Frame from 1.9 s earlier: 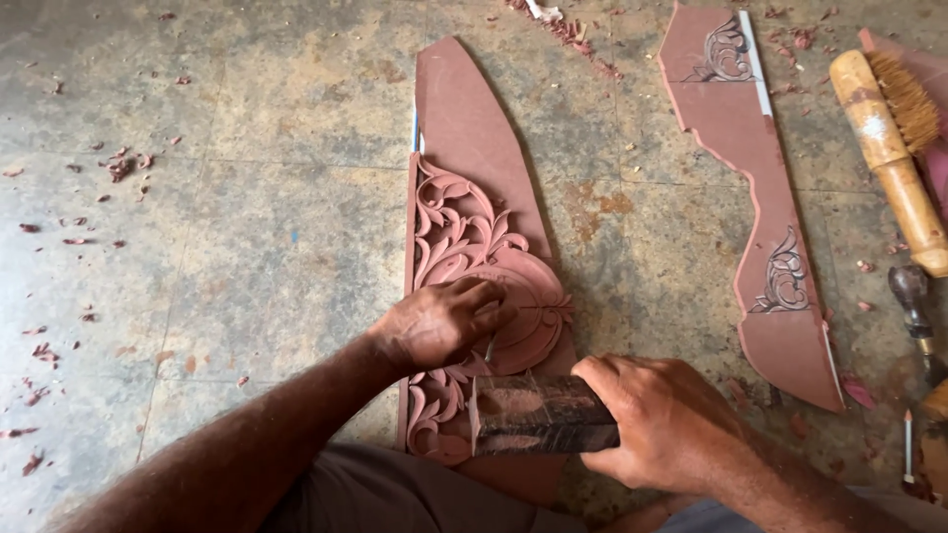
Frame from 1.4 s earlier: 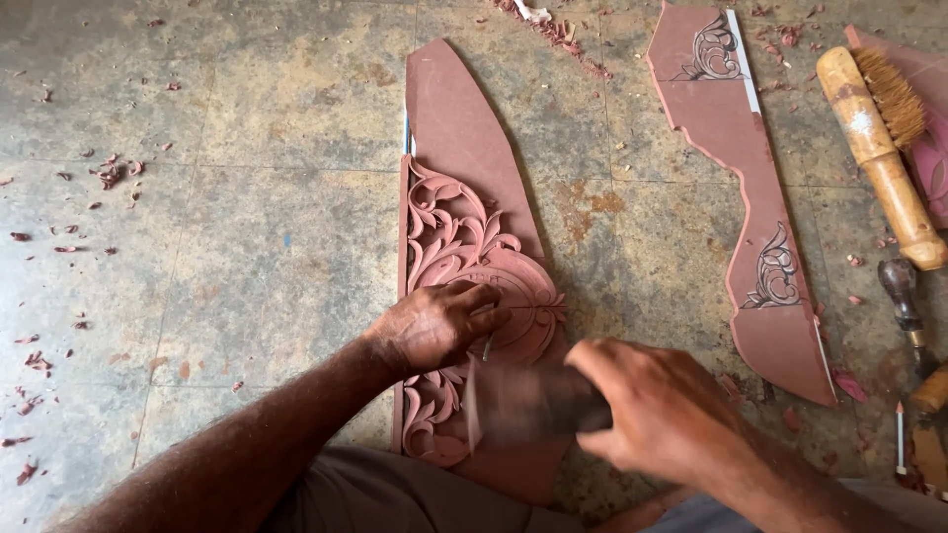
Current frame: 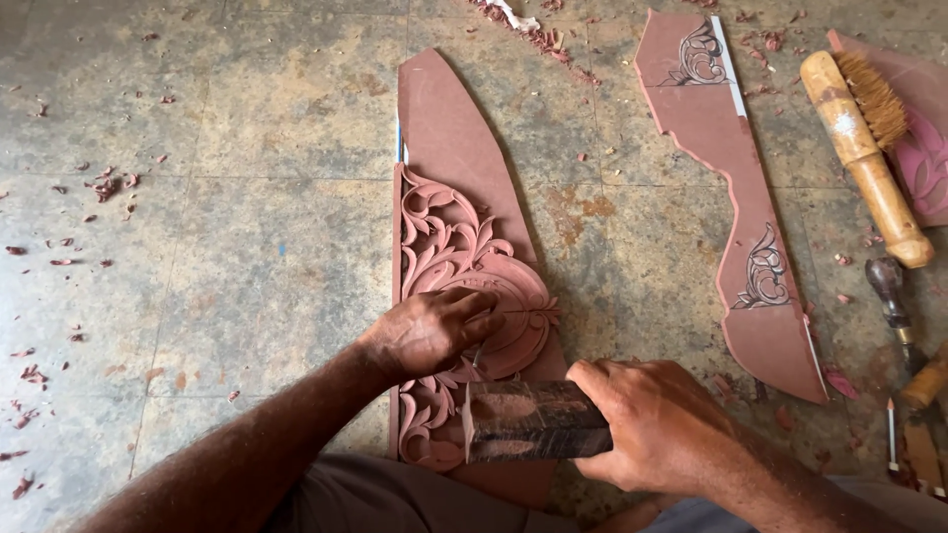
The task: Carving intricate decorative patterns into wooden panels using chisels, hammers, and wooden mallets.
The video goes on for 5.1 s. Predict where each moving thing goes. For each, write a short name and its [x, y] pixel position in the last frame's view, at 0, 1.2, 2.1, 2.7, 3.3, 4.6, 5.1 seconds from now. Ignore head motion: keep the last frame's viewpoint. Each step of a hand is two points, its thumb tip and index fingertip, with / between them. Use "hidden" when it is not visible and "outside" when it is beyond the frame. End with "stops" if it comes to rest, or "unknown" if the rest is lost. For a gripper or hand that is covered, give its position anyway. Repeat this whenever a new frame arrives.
dark wooden block mallet: [539, 420] [536, 424] [542, 437] [540, 409] [533, 438] [536, 424] [533, 449]
thin metal chisel: [476, 358] [466, 344] [487, 352] [470, 247] [480, 359] stops
left hand: [469, 342]/[498, 318] [465, 309]/[505, 297] [466, 329]/[509, 311] [490, 264]/[511, 257] [472, 339]/[507, 321] [478, 319]/[513, 308] [470, 338]/[509, 322]
right hand: [587, 461]/[579, 383] [578, 468]/[575, 381] [578, 465]/[579, 394] [575, 455]/[584, 383] [583, 484]/[588, 410] [577, 475]/[586, 398] [582, 486]/[583, 406]

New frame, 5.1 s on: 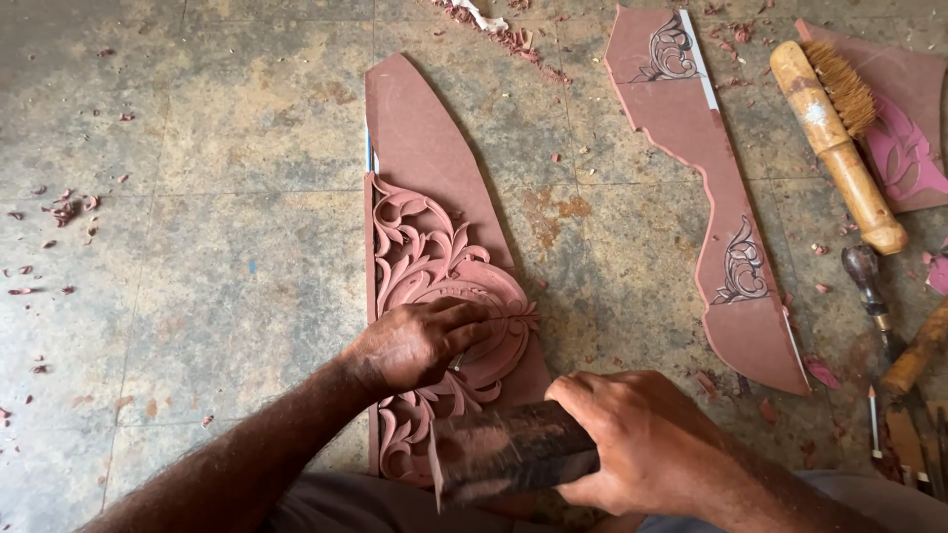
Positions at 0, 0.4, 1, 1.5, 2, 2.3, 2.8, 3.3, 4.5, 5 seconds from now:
dark wooden block mallet: [515, 452] [525, 421] [514, 416] [493, 417] [494, 435] [517, 440] [517, 447] [520, 408] [516, 437] [516, 402]
thin metal chisel: [456, 364] [464, 358] [443, 339] [429, 258] [419, 256] [463, 363] [461, 371] [454, 363] [462, 371] [456, 371]
left hand: [450, 343]/[489, 325] [451, 340]/[495, 321] [457, 322]/[489, 306] [464, 283]/[475, 276] [441, 267]/[452, 263] [444, 337]/[486, 323] [445, 357]/[487, 341] [454, 347]/[487, 337] stops
right hand: [565, 486]/[563, 407] [559, 465]/[571, 396] [556, 464]/[570, 388] [547, 471]/[565, 395] [547, 484]/[554, 401] [564, 492]/[567, 420] [559, 492]/[567, 415] [557, 465]/[577, 402] [564, 486]/[576, 410] [552, 472]/[576, 415]

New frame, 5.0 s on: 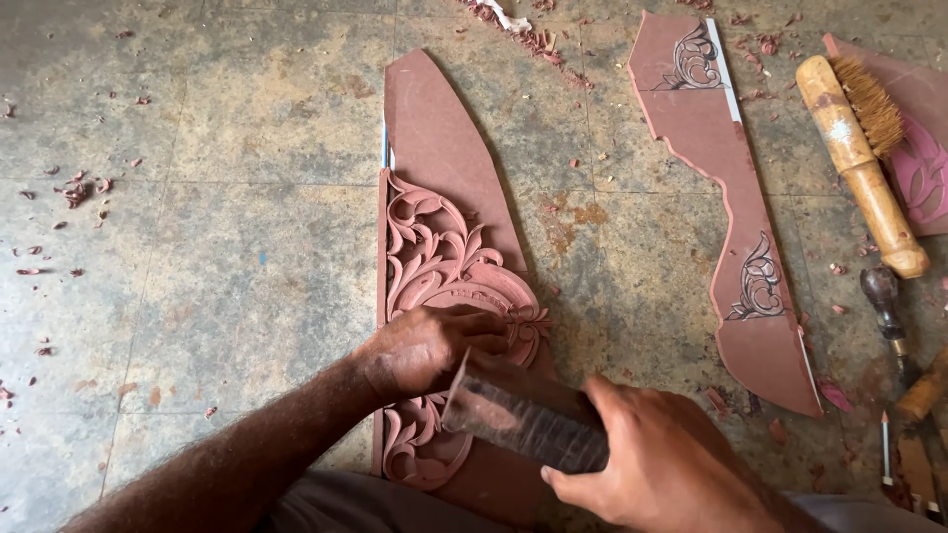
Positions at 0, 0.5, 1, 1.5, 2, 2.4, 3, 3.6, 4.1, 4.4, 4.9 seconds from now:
dark wooden block mallet: [527, 415] [529, 422] [532, 440] [522, 477] [532, 431] [538, 442] [587, 355] [634, 299] [627, 317] [561, 366] [522, 448]
thin metal chisel: [467, 379] [461, 378] [470, 379] [472, 386] [478, 375] [479, 381] [413, 246] [213, 237] [347, 309] [392, 339] [456, 383]
left hand: [460, 356]/[502, 343] [458, 354]/[506, 341] [475, 359]/[508, 337] [466, 365]/[504, 350] [468, 364]/[506, 349] [472, 368]/[510, 343] [466, 240]/[484, 231] [258, 239]/[267, 226] [364, 313]/[365, 304] [444, 332]/[462, 316] [447, 369]/[476, 333]
right hand: [563, 488]/[589, 431] [562, 489]/[590, 426] [570, 490]/[592, 415] [574, 516]/[581, 435] [571, 494]/[590, 420] [581, 485]/[594, 407] [595, 428]/[629, 374] [638, 371]/[672, 337] [632, 387]/[675, 345] [588, 421]/[615, 360] [574, 474]/[558, 414]

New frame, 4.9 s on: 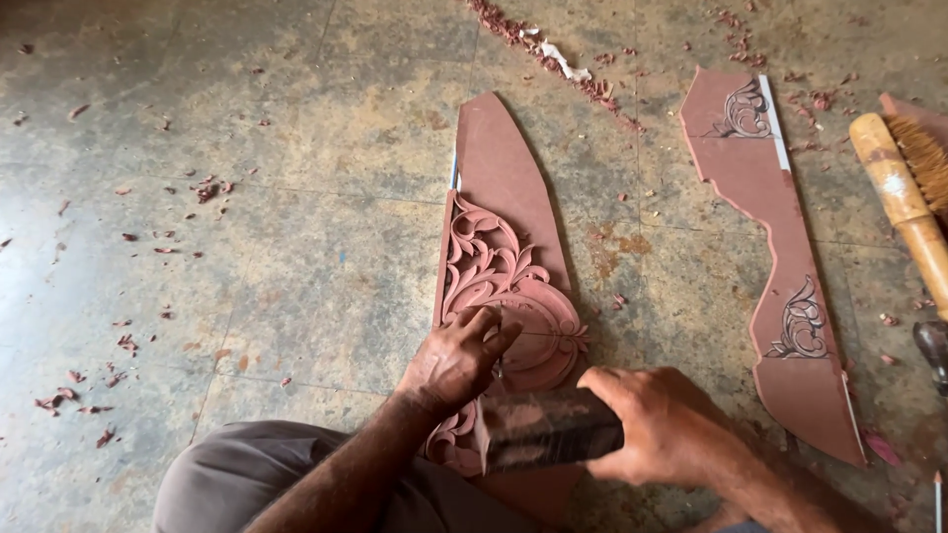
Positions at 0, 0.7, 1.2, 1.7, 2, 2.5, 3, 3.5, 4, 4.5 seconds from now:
dark wooden block mallet: [551, 428] [558, 409] [564, 386] [598, 320] [642, 286] [565, 422] [556, 425] [556, 399] [560, 398] [565, 398]
thin metal chisel: [496, 367] [498, 362] [462, 323] [424, 283] [489, 344] [498, 365] [500, 364] [493, 359] [493, 359] [451, 322]
left hand: [490, 355]/[518, 324] [491, 343]/[513, 329] [485, 343]/[515, 324] [449, 281]/[464, 270] [474, 323]/[498, 311] [482, 351]/[512, 329] [483, 347]/[511, 324] [483, 348]/[509, 325] [473, 339]/[502, 322] [482, 316]/[488, 309]
right hand: [597, 457]/[586, 402] [598, 450]/[593, 389] [593, 438]/[596, 370] [601, 389]/[622, 362] [627, 349]/[661, 339] [602, 456]/[589, 383] [601, 440]/[588, 385] [595, 431]/[597, 367] [599, 432]/[591, 363] [606, 428]/[593, 372]

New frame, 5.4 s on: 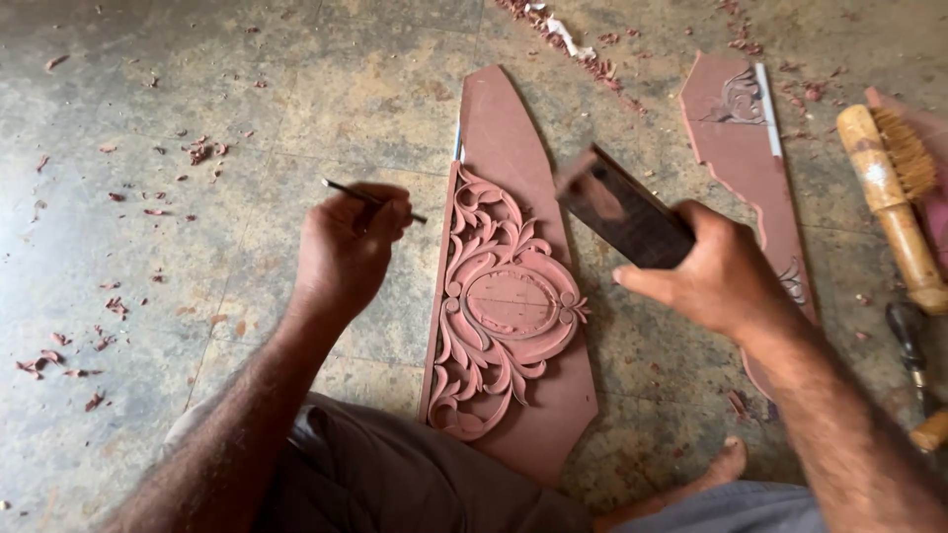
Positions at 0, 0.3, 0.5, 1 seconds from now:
dark wooden block mallet: [625, 212] [617, 252] [619, 327] [562, 394]
thin metal chisel: [373, 200] [457, 291] [501, 338] [512, 344]
left hand: [400, 207]/[406, 200] [463, 280]/[477, 266] [484, 333]/[513, 300] [503, 331]/[528, 299]
right hand: [628, 283]/[659, 249] [618, 312]/[648, 282] [639, 365]/[651, 322] [611, 418]/[592, 354]

